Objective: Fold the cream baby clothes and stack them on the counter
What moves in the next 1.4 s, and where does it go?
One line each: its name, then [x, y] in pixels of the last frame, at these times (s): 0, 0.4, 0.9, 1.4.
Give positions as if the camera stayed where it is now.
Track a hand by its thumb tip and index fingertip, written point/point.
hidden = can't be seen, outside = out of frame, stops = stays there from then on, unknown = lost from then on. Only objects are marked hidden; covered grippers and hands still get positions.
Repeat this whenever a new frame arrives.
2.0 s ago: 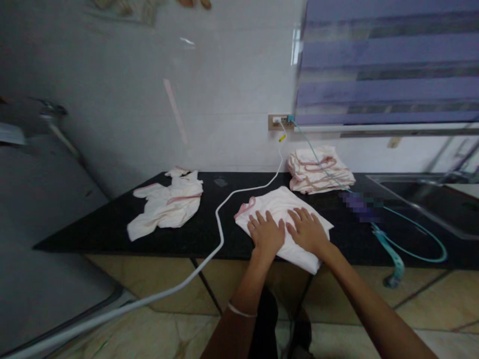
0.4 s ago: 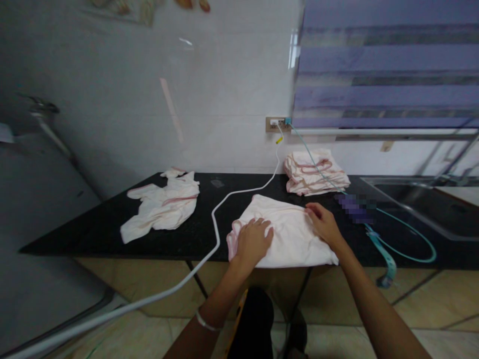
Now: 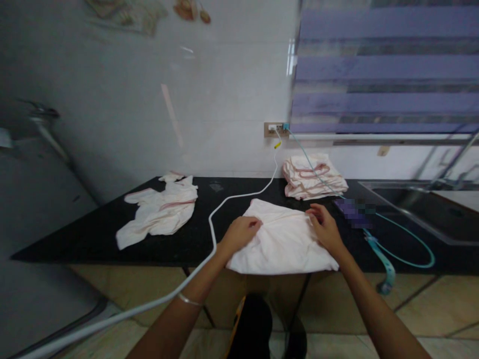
left hand: [260, 224]/[261, 228] [217, 240]/[233, 229] [249, 244]/[263, 226] [254, 242]/[263, 229]
right hand: [311, 216]/[310, 207] [331, 239]/[319, 225] [325, 245]/[315, 220] [310, 248]/[299, 231]

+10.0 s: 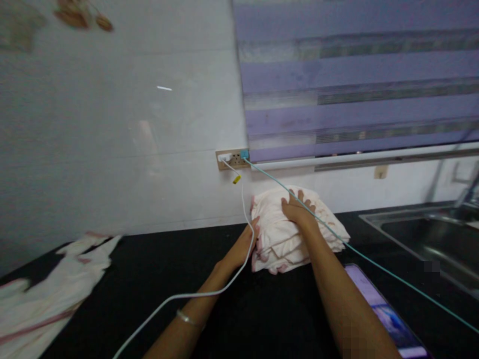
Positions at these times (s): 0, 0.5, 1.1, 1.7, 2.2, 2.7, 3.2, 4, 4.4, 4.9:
folded cream baby garment with pink trim: [288, 212] [289, 207] [274, 210] stops
cream baby romper with pink trim: [49, 304] [49, 304] [49, 304] [49, 304] [49, 304] [49, 304] [49, 304] [49, 304] outside [2, 353]
left hand: [258, 229]/[261, 218] [228, 284]/[235, 266] [212, 275]/[216, 277] [215, 295]/[223, 290] [217, 291]/[221, 290] [216, 291]/[221, 292] [153, 266]/[140, 255] [155, 267]/[125, 257] [153, 268]/[134, 271] [162, 265]/[151, 265]
right hand: [284, 199]/[292, 191] [285, 202]/[292, 192] [229, 253]/[233, 251] [218, 296]/[223, 290] [218, 294]/[222, 295] stops

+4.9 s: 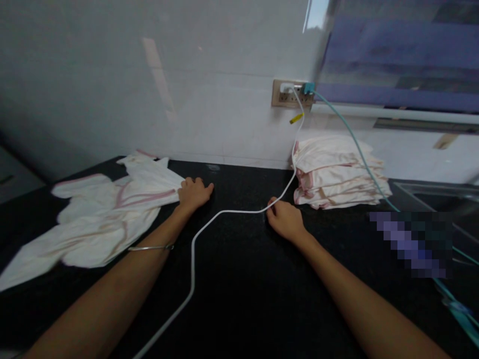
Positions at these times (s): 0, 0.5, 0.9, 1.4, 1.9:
cream baby romper with pink trim: [112, 213] [132, 212] [138, 211] [142, 209] [147, 209]
left hand: [212, 184]/[200, 184] [262, 210]/[259, 207] [265, 214]/[266, 214] [226, 191]/[215, 185] [238, 197]/[228, 188]

